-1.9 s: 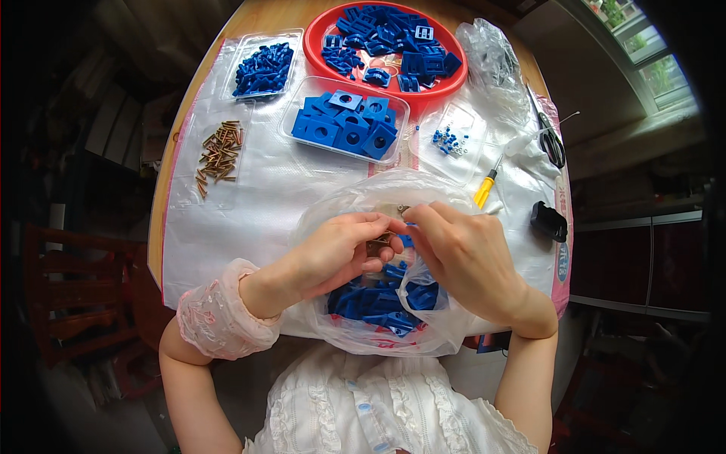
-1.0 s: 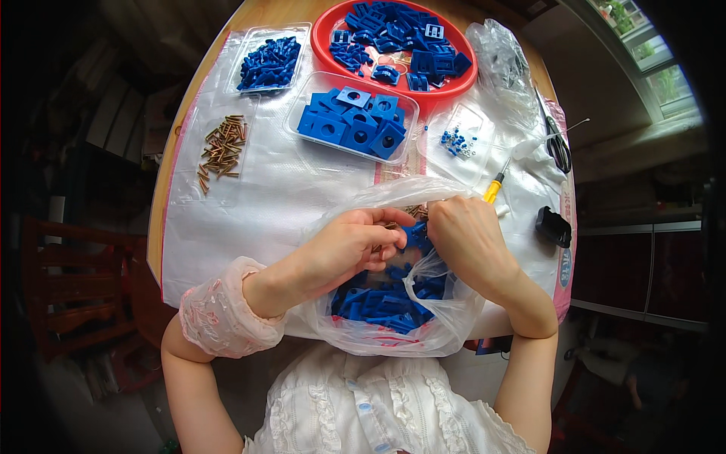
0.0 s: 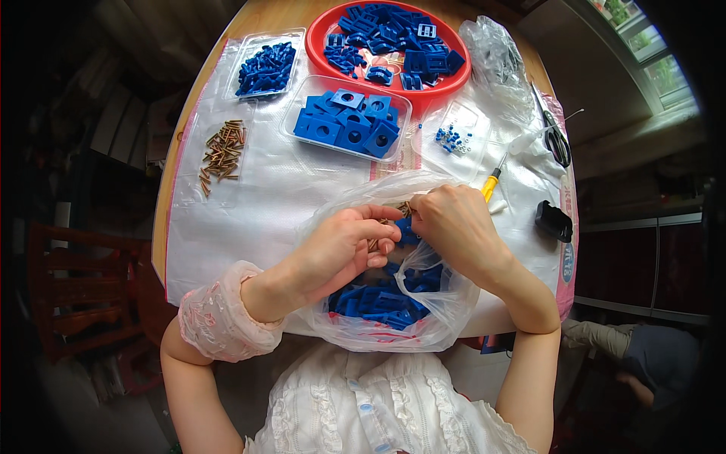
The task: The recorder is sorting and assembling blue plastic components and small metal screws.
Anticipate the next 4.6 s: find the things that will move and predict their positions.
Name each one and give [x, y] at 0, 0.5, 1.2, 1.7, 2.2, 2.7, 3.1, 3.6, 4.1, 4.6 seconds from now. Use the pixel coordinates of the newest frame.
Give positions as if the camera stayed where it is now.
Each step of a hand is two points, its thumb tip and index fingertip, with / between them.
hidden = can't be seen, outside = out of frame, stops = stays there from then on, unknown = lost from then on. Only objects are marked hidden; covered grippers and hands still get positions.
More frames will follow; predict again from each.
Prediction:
handful of brass screws: [379, 235] [384, 238] [222, 153] hidden hidden hidden hidden hidden hidden hidden
handful of brass screws: hidden hidden hidden hidden hidden [391, 232] [402, 239] [375, 244] [380, 245] [385, 246]
left hand: [391, 227]/[403, 216] [386, 213]/[412, 218] [217, 145]/[225, 140] [241, 142]/[244, 132] [403, 222]/[398, 219] [383, 228]/[378, 228] [393, 253]/[398, 260] [386, 217]/[406, 241] [393, 226]/[406, 235] [395, 220]/[412, 233]
right hand: [423, 217]/[427, 217] [424, 237]/[424, 226] [427, 218]/[425, 215] [426, 215]/[427, 213] [427, 218]/[430, 214] [433, 224]/[434, 221] [423, 222]/[425, 216] [410, 228]/[416, 220] [424, 245]/[431, 236] [412, 244]/[420, 236]

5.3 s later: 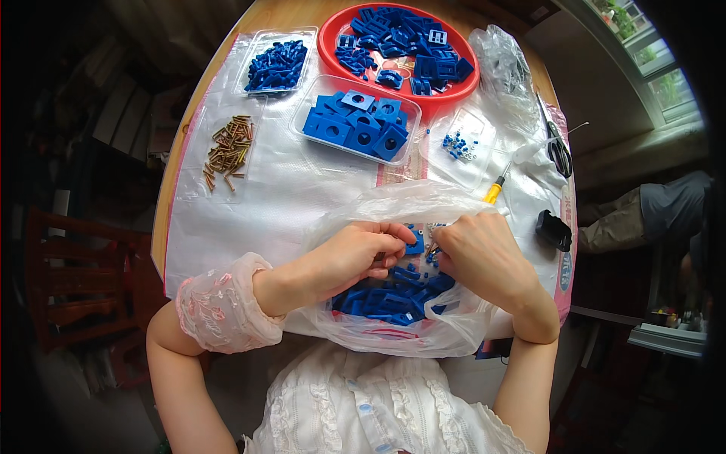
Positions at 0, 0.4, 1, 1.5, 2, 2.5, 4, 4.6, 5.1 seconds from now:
translucent white plastic bag of parts: [397, 270] [399, 268] [400, 270] [403, 270] [406, 270] [397, 270] [411, 270] [416, 270] [418, 270]
handful of brass screws: [383, 257] hidden hidden hidden [397, 246] [227, 147] hidden hidden hidden
blue square plate with hole: hidden hidden hidden hidden [420, 231] [420, 231] [347, 114] [356, 117] [356, 117]
left hand: [404, 246]/[414, 247] [417, 251]/[414, 249] [413, 250]/[408, 243] [411, 228]/[420, 260] [416, 253]/[428, 260] [222, 140]/[226, 142] [345, 107]/[344, 104] [446, 259]/[439, 250] [455, 279]/[439, 261]
right hand: [446, 254]/[456, 248] [452, 247]/[446, 242] [447, 250]/[446, 249] [437, 248]/[447, 239] [451, 244]/[458, 239] [426, 253]/[441, 229] [487, 255]/[488, 249] [493, 273]/[492, 268] [492, 274]/[489, 261]

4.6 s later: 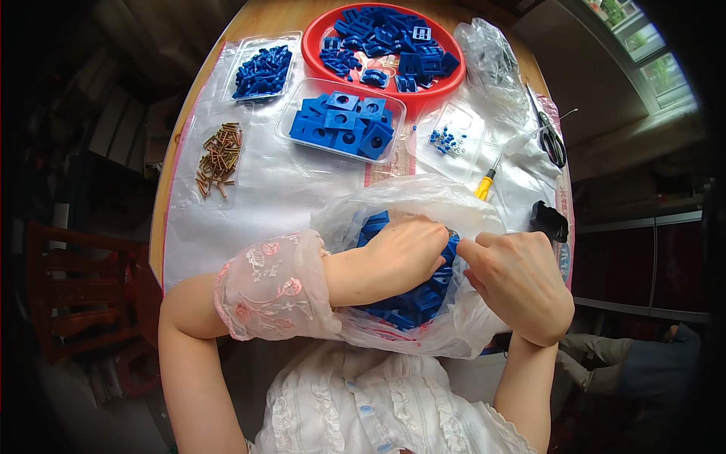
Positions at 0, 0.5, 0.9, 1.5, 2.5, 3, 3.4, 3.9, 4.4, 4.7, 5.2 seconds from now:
small stack of blue square plates: hidden hidden hidden hidden [406, 255] [404, 240] [405, 239] [402, 237] [323, 87] [347, 107] [347, 107]
left hand: [439, 256]/[431, 247] [448, 275]/[432, 258] [435, 273]/[434, 258] [446, 275]/[432, 269] [407, 267]/[402, 252] [391, 247]/[397, 235] [397, 253]/[400, 239] [400, 251]/[401, 239] [320, 100]/[324, 88] [315, 107]/[332, 98] [351, 231]/[366, 223]
right hand: [486, 268]/[484, 262] [485, 269]/[481, 256] [480, 269]/[480, 258] [474, 268]/[473, 254] [452, 273]/[464, 253] [427, 261]/[431, 239] [423, 258]/[435, 243] [428, 250]/[440, 240] [444, 270]/[444, 264] [434, 273]/[430, 269] [426, 271]/[423, 261]

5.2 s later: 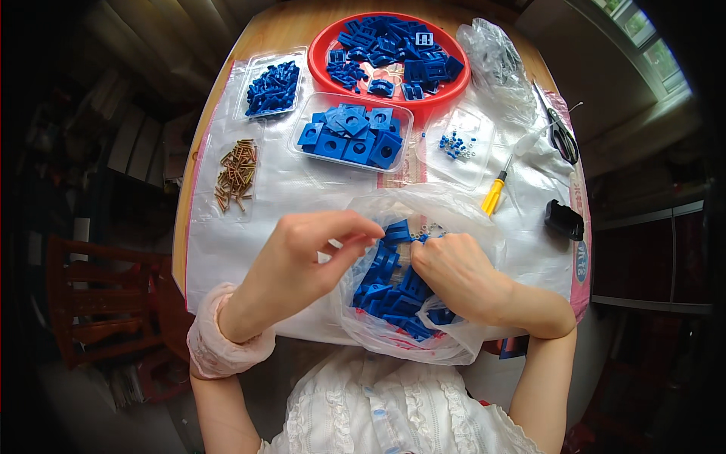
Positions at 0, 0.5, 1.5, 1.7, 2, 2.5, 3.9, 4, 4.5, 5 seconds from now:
few small blue plastic pegs: hidden [427, 262] [418, 246] [416, 242] hidden hidden [262, 79] hidden hidden hidden
left hand: [361, 240]/[375, 231] [404, 222]/[431, 248] [414, 242]/[428, 244] [408, 234]/[419, 235] [443, 267]/[444, 257] [428, 266]/[433, 245] [265, 61]/[269, 55] [273, 55]/[279, 49] [416, 249]/[420, 242] [414, 251]/[421, 241]
right hand: [440, 275]/[437, 266] [432, 267]/[437, 251] [500, 270]/[497, 260] [505, 271]/[498, 259] [506, 270]/[500, 257] [500, 272]/[497, 262] [487, 286]/[481, 274] [495, 281]/[490, 270] [511, 279]/[508, 264] [507, 278]/[506, 268]

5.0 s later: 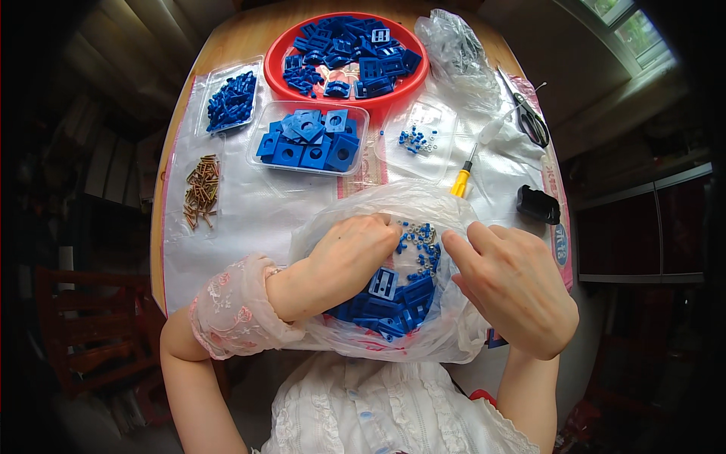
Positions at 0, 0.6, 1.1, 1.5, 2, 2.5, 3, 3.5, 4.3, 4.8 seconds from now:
translucent white plastic bag of parts: [389, 271] [382, 273] [385, 275] [385, 275] [385, 275] [385, 275] [394, 273] [405, 275] [404, 279] [377, 274]
few small blue plastic pegs: hidden hidden hidden [371, 249] [326, 250] [339, 218] hidden hidden hidden hidden
left hand: [381, 252]/[387, 240] [366, 254]/[373, 243] [385, 257]/[378, 244] [368, 253]/[367, 243] [339, 229]/[358, 247] [352, 209]/[370, 215] [355, 269]/[369, 278] [376, 272]/[395, 271] [437, 320]/[432, 279] [396, 311]/[384, 271]
right hand: [477, 271]/[473, 261] [437, 285]/[433, 279] [414, 253]/[414, 249] [412, 257]/[407, 251] [405, 256]/[397, 245] [414, 252]/[410, 246] [446, 252]/[445, 249] [457, 258]/[443, 240] [473, 274]/[482, 238] [450, 252]/[445, 212]

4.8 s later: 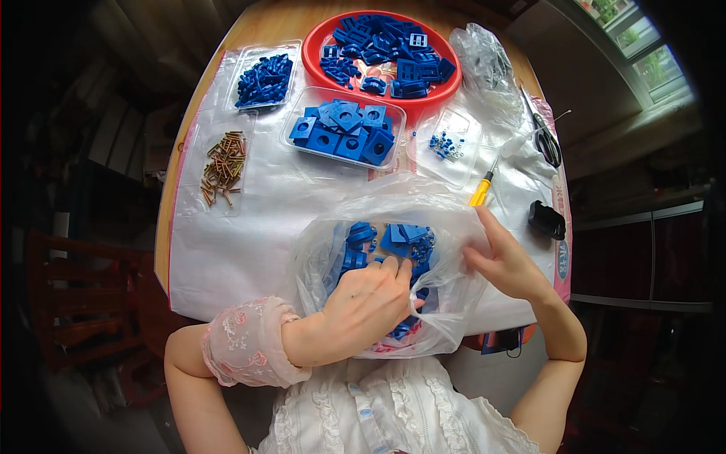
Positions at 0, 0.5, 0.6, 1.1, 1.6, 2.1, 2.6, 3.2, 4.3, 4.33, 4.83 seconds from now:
small stack of blue square plates: [399, 238] [400, 234] [394, 237] [396, 230] [397, 113] [347, 118] stops
few small blue plastic pegs: hidden hidden hidden [308, 186] [307, 175] [310, 172] [320, 169] [323, 173] [328, 181] stops
left hand: [412, 307]/[404, 268] [387, 301]/[387, 271] [380, 297]/[379, 270] [353, 181]/[365, 179] [322, 145]/[341, 153] [320, 151]/[336, 155] [322, 146]/[349, 147] [327, 155]/[352, 153] [326, 148]/[353, 156] [325, 147]/[351, 154] [318, 185]/[325, 174]
right hand: [468, 255]/[465, 217] [421, 266]/[425, 246] [416, 256]/[418, 238] [422, 242]/[417, 222] [411, 128]/[419, 123] [429, 229]/[433, 224] [428, 254]/[422, 244] [428, 263]/[424, 243] [342, 186]/[336, 175] [334, 185]/[328, 174] [347, 181]/[334, 168]

